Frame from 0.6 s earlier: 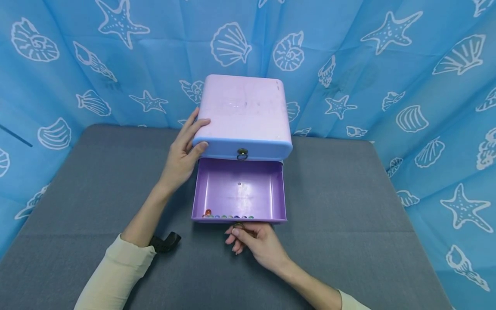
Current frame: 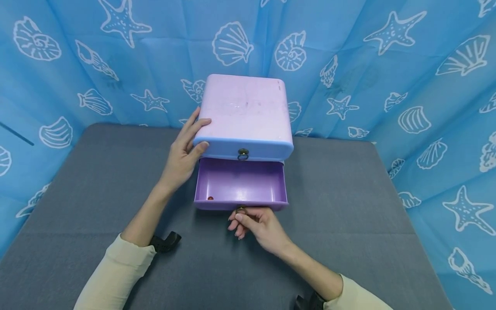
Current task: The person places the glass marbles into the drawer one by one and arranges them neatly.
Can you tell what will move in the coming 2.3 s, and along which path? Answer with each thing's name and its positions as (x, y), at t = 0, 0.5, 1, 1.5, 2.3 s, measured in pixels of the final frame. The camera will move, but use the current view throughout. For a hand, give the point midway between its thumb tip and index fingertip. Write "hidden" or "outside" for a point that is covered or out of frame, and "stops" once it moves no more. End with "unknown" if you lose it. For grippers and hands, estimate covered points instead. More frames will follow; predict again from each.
purple plastic drawer: (241, 184) (242, 177) (241, 173) (243, 170) (242, 166)
right hand: (237, 218) (239, 203) (238, 190) (240, 182) (239, 178)

